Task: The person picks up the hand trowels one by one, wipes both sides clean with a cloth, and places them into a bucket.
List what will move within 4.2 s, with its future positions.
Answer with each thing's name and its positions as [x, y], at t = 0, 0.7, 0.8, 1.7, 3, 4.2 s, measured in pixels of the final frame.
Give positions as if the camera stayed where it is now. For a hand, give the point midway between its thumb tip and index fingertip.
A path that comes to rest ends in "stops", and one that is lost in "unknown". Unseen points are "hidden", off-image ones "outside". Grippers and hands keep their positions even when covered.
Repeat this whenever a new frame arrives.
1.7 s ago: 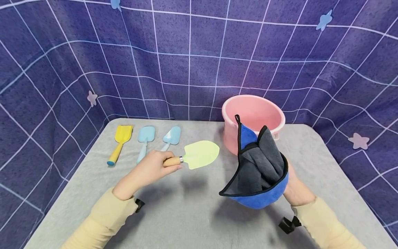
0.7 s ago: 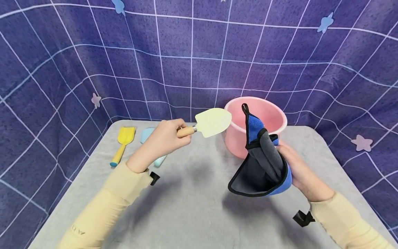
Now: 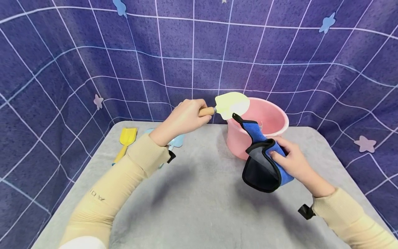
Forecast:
pale green trowel with wooden handle: [224, 107] [239, 106] [240, 106] [246, 120] hidden hidden
blue and grey cloth with black trim: [265, 158] [262, 156] [262, 156] [255, 162] stops
left hand: [201, 116] [220, 111] [221, 111] [234, 120] [237, 123] [226, 119]
right hand: [264, 146] [261, 149] [260, 150] [252, 158] stops

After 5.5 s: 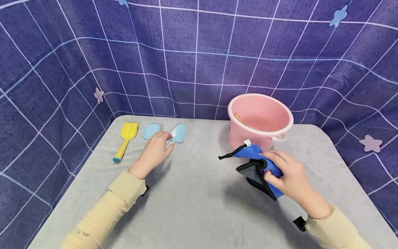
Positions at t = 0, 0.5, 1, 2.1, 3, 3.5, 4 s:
light blue pointed trowel with white handle: [173, 140] [173, 140] [173, 141] [176, 139] [179, 144] [186, 150] [195, 154]
blue and grey cloth with black trim: [259, 169] [259, 171] [258, 171] [258, 169] [262, 161] [262, 156] [258, 151]
left hand: [168, 141] [163, 150] [164, 150] [164, 146] [164, 151] [170, 157] [178, 161]
right hand: [261, 162] [260, 164] [259, 164] [260, 162] [263, 154] [264, 147] [259, 141]

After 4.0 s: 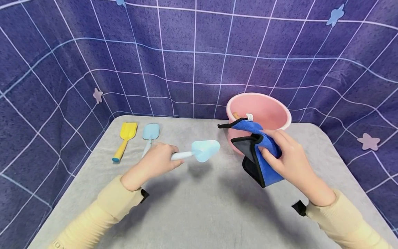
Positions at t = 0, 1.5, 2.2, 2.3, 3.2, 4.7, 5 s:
light blue pointed trowel with white handle: [193, 153] [217, 161] [221, 163] [221, 163] [217, 163] [199, 161] [194, 163]
blue and grey cloth with black trim: [256, 150] [237, 154] [232, 159] [233, 159] [240, 156] [248, 156] [248, 155]
left hand: [176, 160] [199, 168] [203, 171] [203, 171] [199, 170] [179, 169] [176, 170]
right hand: [257, 140] [228, 143] [227, 150] [227, 151] [237, 147] [245, 146] [245, 145]

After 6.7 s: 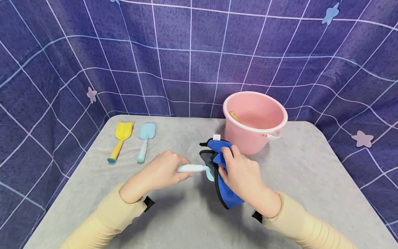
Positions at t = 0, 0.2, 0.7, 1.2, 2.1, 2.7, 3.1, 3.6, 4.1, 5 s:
light blue pointed trowel with white handle: [206, 168] [204, 168] [197, 168] [191, 167] [188, 167] [199, 164] [205, 164] [208, 165] [210, 164] [203, 164]
blue and grey cloth with black trim: [223, 171] [224, 171] [231, 168] [236, 166] [245, 167] [234, 161] [225, 165] [223, 169] [226, 168] [236, 165]
left hand: [187, 173] [185, 173] [178, 174] [173, 173] [169, 173] [179, 171] [185, 170] [191, 170] [192, 169] [184, 170]
right hand: [219, 158] [220, 157] [226, 155] [233, 154] [241, 155] [231, 149] [220, 151] [217, 157] [220, 157] [230, 151]

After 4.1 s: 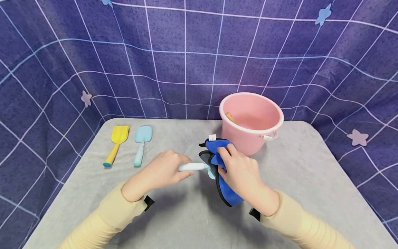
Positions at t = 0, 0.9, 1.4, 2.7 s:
light blue pointed trowel with white handle: [206, 166] [200, 166] [196, 168] [189, 159]
blue and grey cloth with black trim: [223, 170] [233, 167] [238, 166] [246, 169]
left hand: [188, 172] [180, 173] [176, 174] [169, 168]
right hand: [216, 159] [227, 153] [232, 151] [238, 152]

